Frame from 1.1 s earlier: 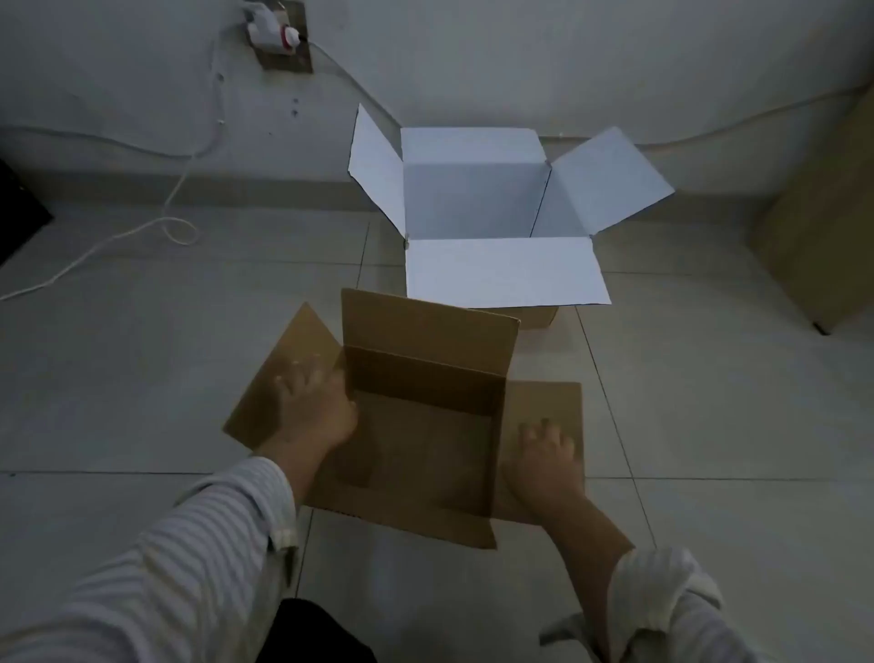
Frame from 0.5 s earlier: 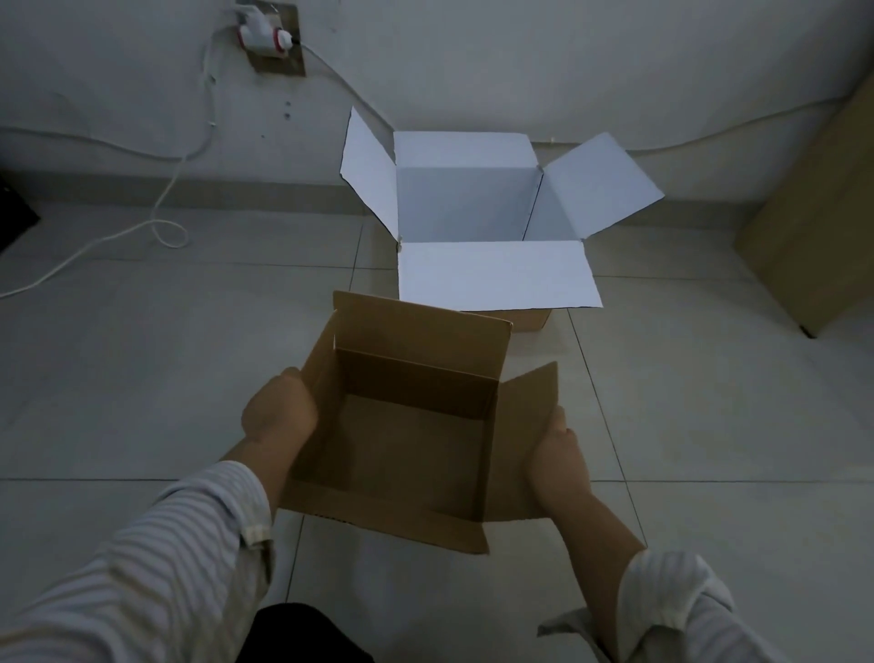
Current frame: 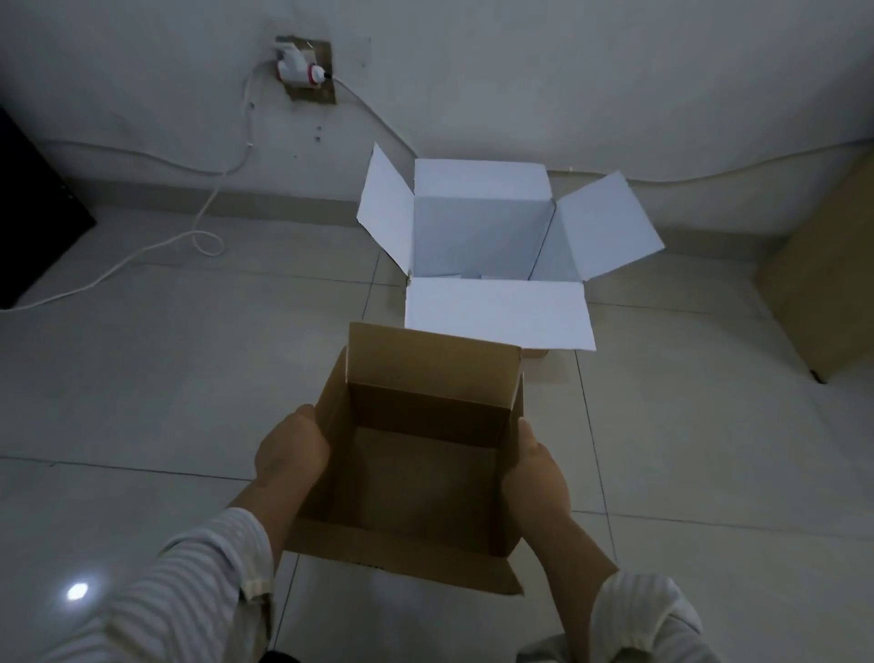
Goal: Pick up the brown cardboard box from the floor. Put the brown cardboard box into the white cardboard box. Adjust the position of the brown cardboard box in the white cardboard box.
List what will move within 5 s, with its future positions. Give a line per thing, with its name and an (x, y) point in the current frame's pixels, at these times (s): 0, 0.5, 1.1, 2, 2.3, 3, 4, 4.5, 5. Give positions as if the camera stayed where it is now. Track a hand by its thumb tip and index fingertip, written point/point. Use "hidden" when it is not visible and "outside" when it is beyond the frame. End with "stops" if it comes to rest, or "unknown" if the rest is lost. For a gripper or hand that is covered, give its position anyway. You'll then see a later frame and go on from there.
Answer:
brown cardboard box: (421, 458) (475, 310) (594, 77) (508, 190) (502, 225) (496, 243) (528, 239) (553, 238) (572, 240)
white cardboard box: (489, 260) (489, 260) (489, 260) (489, 260) (489, 260) (489, 260) (523, 260) (547, 256) (564, 256)
left hand: (307, 436)/(310, 425) (263, 275)/(276, 262) (398, 56)/(399, 59) (421, 169)/(423, 173) (430, 219)/(432, 221) (456, 260)/(443, 245) (508, 269)/(482, 258) (540, 269)/(515, 256) (553, 271)/(526, 257)
right hand: (518, 467)/(518, 425) (671, 291)/(656, 228) (800, 23)/outside (587, 178)/(583, 153) (567, 224)/(565, 200) (547, 264)/(549, 256) (565, 282)/(572, 286) (593, 283)/(601, 288) (609, 279)/(615, 298)

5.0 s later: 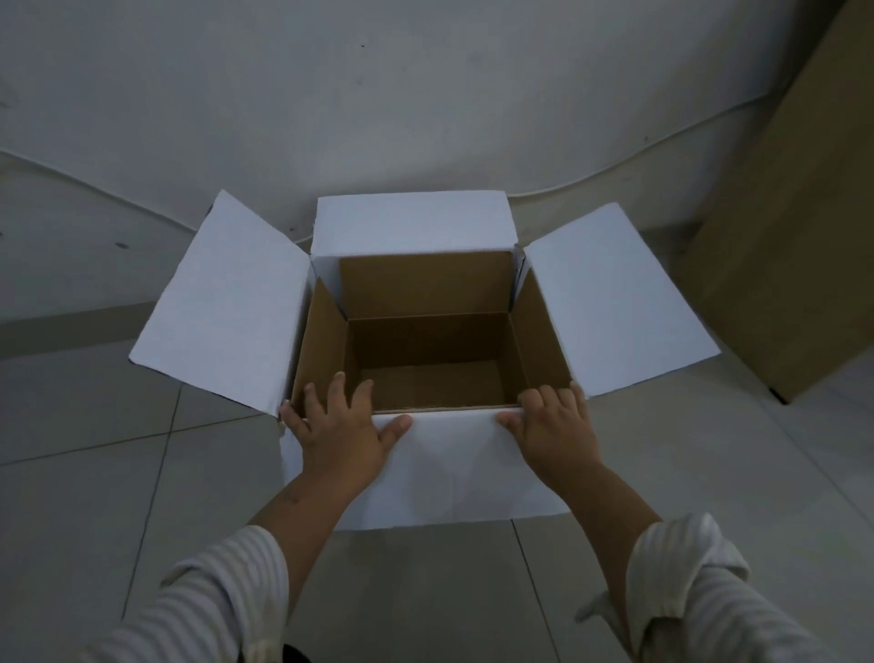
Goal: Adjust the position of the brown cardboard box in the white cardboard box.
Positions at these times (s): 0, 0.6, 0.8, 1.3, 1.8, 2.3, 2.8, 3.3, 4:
brown cardboard box: (429, 338) (499, 345) (518, 347) (633, 343) (657, 326) (685, 309) (699, 286) (705, 271) (711, 268)
white cardboard box: (427, 358) (510, 368) (531, 372) (651, 370) (677, 347) (702, 329) (718, 301) (724, 284) (735, 278)
left hand: (405, 411)/(365, 380) (462, 410)/(411, 388) (482, 418)/(427, 398) (584, 413)/(520, 375) (608, 393)/(541, 373) (643, 367)/(581, 333) (675, 349)/(619, 349) (683, 329)/(634, 335) (676, 336)/(632, 342)
right hand: (499, 408)/(520, 413) (566, 412)/(576, 401) (584, 416)/(597, 405) (709, 410)/(721, 401) (711, 404)/(711, 377) (741, 370)/(745, 347) (772, 347)/(757, 322) (776, 326)/(759, 301) (770, 324)/(762, 307)

